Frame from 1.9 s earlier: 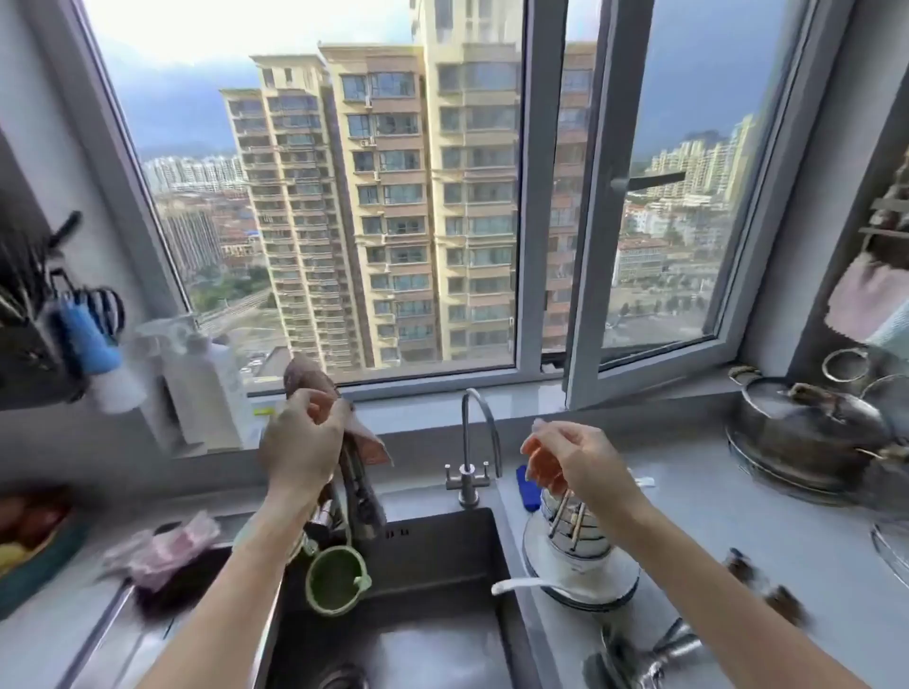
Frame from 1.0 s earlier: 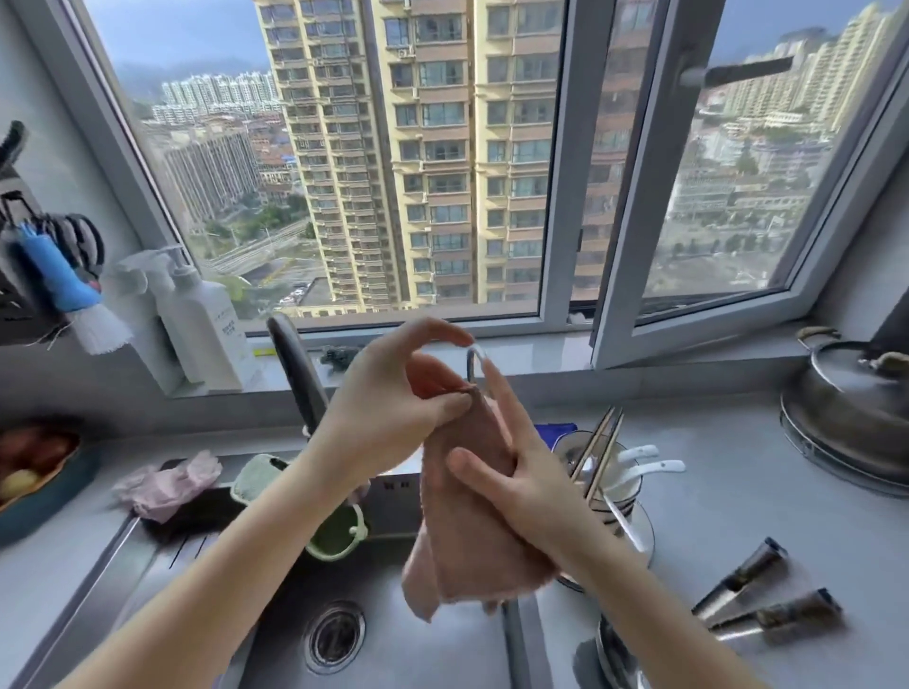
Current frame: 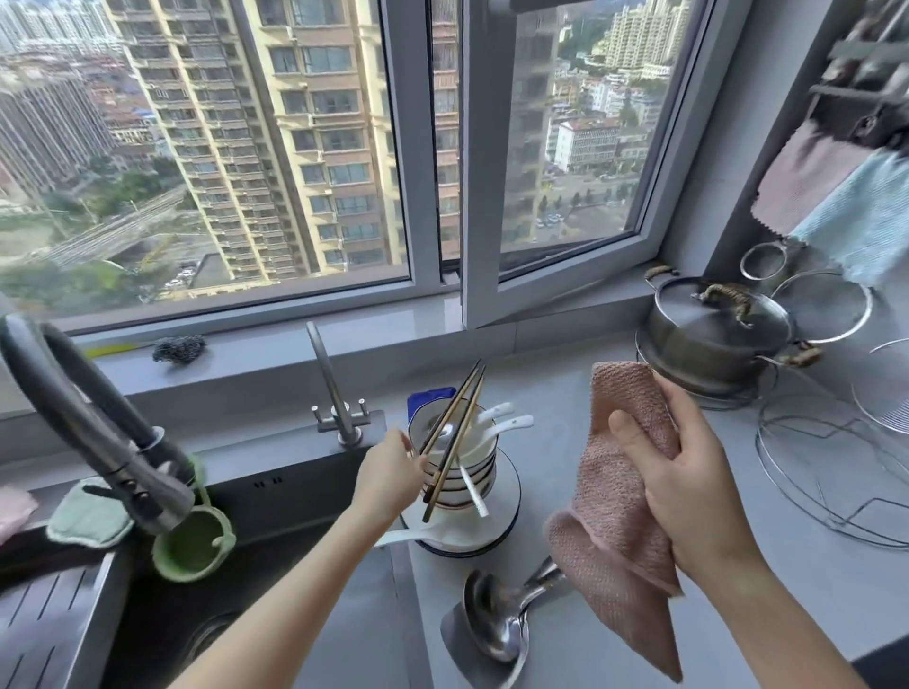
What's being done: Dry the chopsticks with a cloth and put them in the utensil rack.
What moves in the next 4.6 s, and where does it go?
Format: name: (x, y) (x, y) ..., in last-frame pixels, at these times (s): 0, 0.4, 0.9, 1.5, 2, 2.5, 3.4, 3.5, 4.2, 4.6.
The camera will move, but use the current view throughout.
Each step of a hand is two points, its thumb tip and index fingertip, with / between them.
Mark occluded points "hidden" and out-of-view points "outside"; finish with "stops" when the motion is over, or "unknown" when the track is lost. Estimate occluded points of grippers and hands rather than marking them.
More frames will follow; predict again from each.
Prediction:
dusty pink cloth: (621, 511) (617, 505) (613, 504) (614, 403) (371, 394) outside outside outside outside outside
pair of black chopsticks: (452, 416) (431, 413) (461, 434) (464, 352) (260, 400) outside outside outside outside outside
left hand: (424, 452)/(412, 450) (374, 447)/(376, 436) (428, 465)/(414, 480) (406, 399)/(425, 436) (202, 423)/(185, 485) outside outside outside outside outside
right hand: (607, 411)/(619, 378) (601, 409)/(607, 384) (591, 411)/(591, 388) (628, 323)/(613, 321) (354, 269)/(380, 329) (17, 298)/(1, 336) outside outside outside outside

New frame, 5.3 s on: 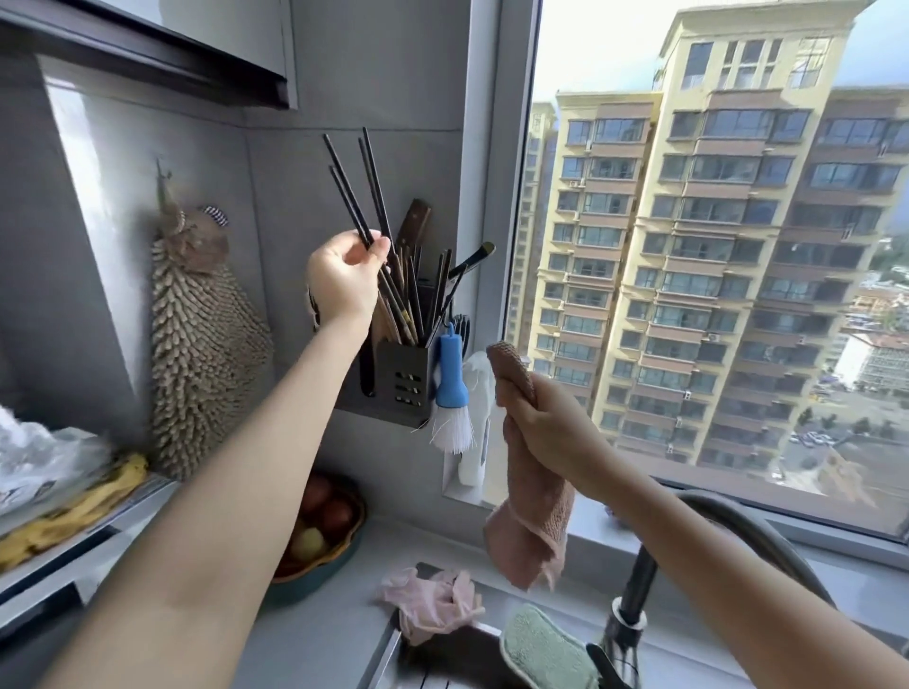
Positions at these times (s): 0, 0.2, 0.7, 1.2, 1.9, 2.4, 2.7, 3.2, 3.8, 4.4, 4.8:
dusty pink cloth: (531, 490) (530, 499) (537, 522) (612, 582) outside hidden hidden outside outside outside outside
pair of black chopsticks: (372, 249) (389, 258) (398, 285) stops
pair of wooden chopsticks: outside outside outside outside outside outside outside outside outside outside (562, 550)
left hand: (385, 239)/(383, 237) (402, 252)/(398, 259) (414, 318)/(395, 309) (610, 567)/(618, 519) outside outside outside outside outside outside (580, 513)/(569, 512)
right hand: (499, 379)/(504, 406) (487, 386)/(493, 410) (501, 420)/(507, 444) (624, 454)/(616, 477) outside unknown

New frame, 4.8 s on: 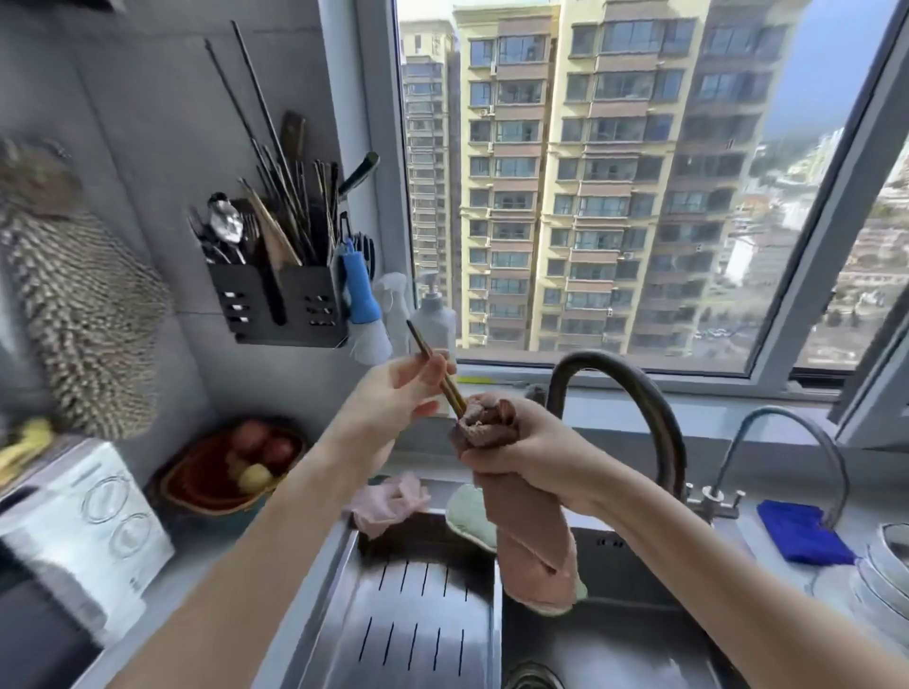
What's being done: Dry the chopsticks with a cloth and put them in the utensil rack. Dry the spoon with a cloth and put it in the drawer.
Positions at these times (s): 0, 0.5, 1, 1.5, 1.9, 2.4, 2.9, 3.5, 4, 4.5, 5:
dusty pink cloth: (521, 511) (428, 444) (430, 362) (428, 365) (474, 410) (904, 629) outside outside (817, 571) (819, 557) outside
pair of wooden chopsticks: (454, 398) (330, 340) (217, 174) (287, 218) (287, 205) hidden hidden hidden hidden hidden hidden
long metal spoon: outside outside outside outside outside outside outside outside (821, 571) (816, 566) (908, 681)
left hand: (454, 354)/(456, 367) (305, 296)/(304, 303) (196, 130)/(189, 133) (299, 202)/(279, 209) (324, 222)/(295, 223) (782, 395)/(767, 386) outside outside (791, 589)/(822, 614) (813, 584)/(832, 624) (806, 516)/(800, 532)
right hand: (464, 460)/(460, 432) (367, 410)/(374, 393) (393, 324)/(391, 288) (391, 328)/(393, 296) (437, 351)/(458, 297) (857, 497)/(858, 485) outside outside (830, 506)/(837, 491) (805, 515)/(800, 520) (824, 604)/(811, 566)

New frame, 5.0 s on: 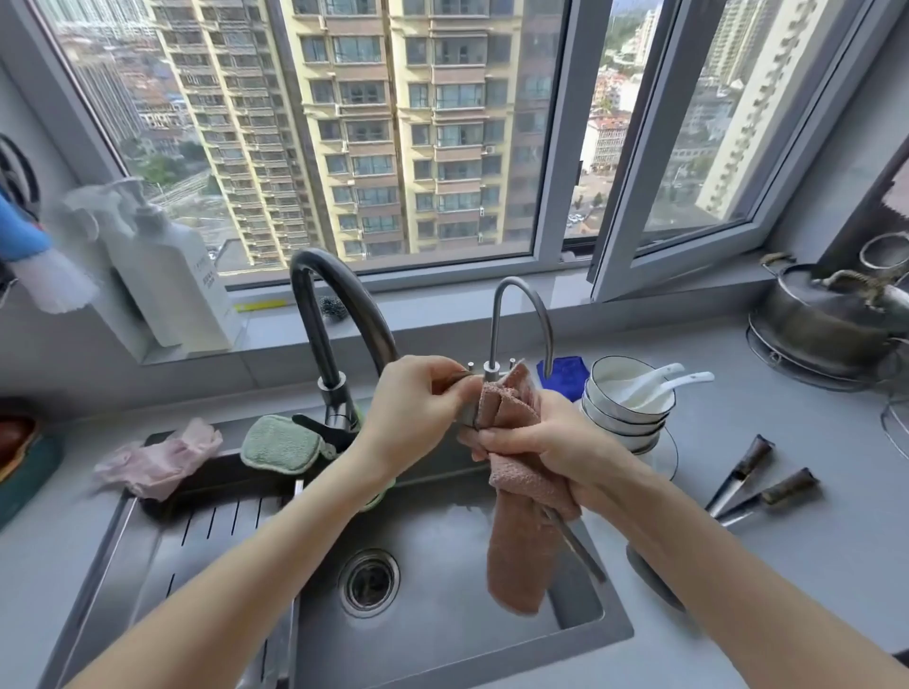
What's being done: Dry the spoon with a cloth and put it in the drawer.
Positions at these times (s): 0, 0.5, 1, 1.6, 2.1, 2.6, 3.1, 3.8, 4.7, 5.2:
dusty pink cloth: (523, 490) (594, 507) (361, 464) (57, 309) outside outside outside (553, 450) (829, 420) (762, 415)
long metal spoon: (533, 493) (441, 377) (310, 341) outside outside outside hidden hidden hidden hidden
white ceramic soup spoon: (642, 382) (642, 382) (642, 382) hidden hidden hidden hidden hidden (651, 372) (638, 338)
left hand: (477, 378)/(476, 393) (363, 297)/(368, 314) (321, 332)/(324, 333) outside outside outside outside (442, 317)/(452, 275) (655, 371)/(643, 371) (636, 313)/(628, 314)
right hand: (466, 454)/(467, 423) (535, 470)/(534, 438) (314, 402)/(315, 381) outside outside outside outside (518, 391)/(540, 362) (820, 381)/(818, 376) (786, 352)/(765, 368)

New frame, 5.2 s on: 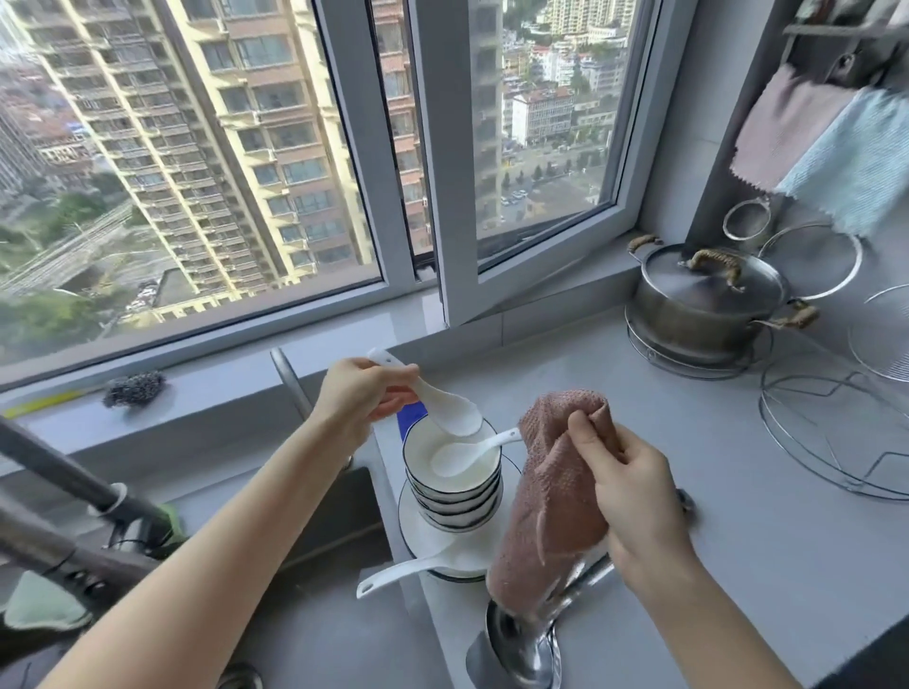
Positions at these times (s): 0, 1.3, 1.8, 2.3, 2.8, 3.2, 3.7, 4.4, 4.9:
dusty pink cloth: (551, 500) (396, 493) (678, 635) outside hidden hidden hidden hidden hidden
white ceramic soup spoon: (433, 399) (370, 508) (629, 629) outside hidden hidden hidden hidden hidden
left hand: (422, 372)/(412, 375) (387, 506)/(358, 583) (576, 587)/(564, 679) outside unknown
right hand: (571, 413)/(557, 431) (384, 499)/(404, 478) (825, 512)/(731, 568) outside unknown

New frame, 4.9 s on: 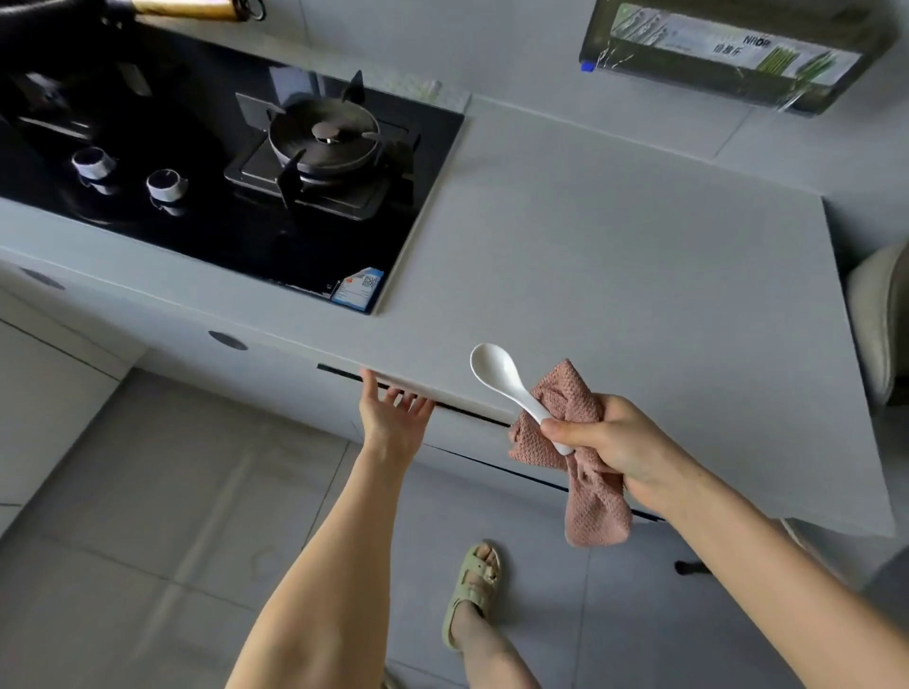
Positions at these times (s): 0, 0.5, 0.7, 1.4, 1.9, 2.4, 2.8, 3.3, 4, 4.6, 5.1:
dusty pink cloth: (579, 457) (541, 535) (506, 558) (419, 512) (451, 472) (445, 460) (385, 466) outside outside outside outside
white ceramic soup spoon: (517, 392) (480, 469) (450, 494) (379, 453) (377, 403) (376, 399) (368, 413) (368, 413) hidden hidden hidden
dish rack drawer: (490, 440) (503, 519) (483, 539) (463, 576) (463, 576) (463, 576) (463, 576) (463, 576) hidden hidden hidden
left hand: (373, 362)/(413, 370) (365, 500)/(367, 507) (339, 562)/(328, 591) (390, 466)/(388, 466) (360, 426)/(371, 427) (364, 427)/(369, 421) (296, 449)/(304, 434) outside unknown
right hand: (540, 429)/(547, 428) (498, 507)/(499, 495) (466, 527)/(468, 520) (388, 487)/(401, 482) (434, 473)/(444, 465) (425, 463)/(437, 453) (362, 470)/(380, 458) outside unknown

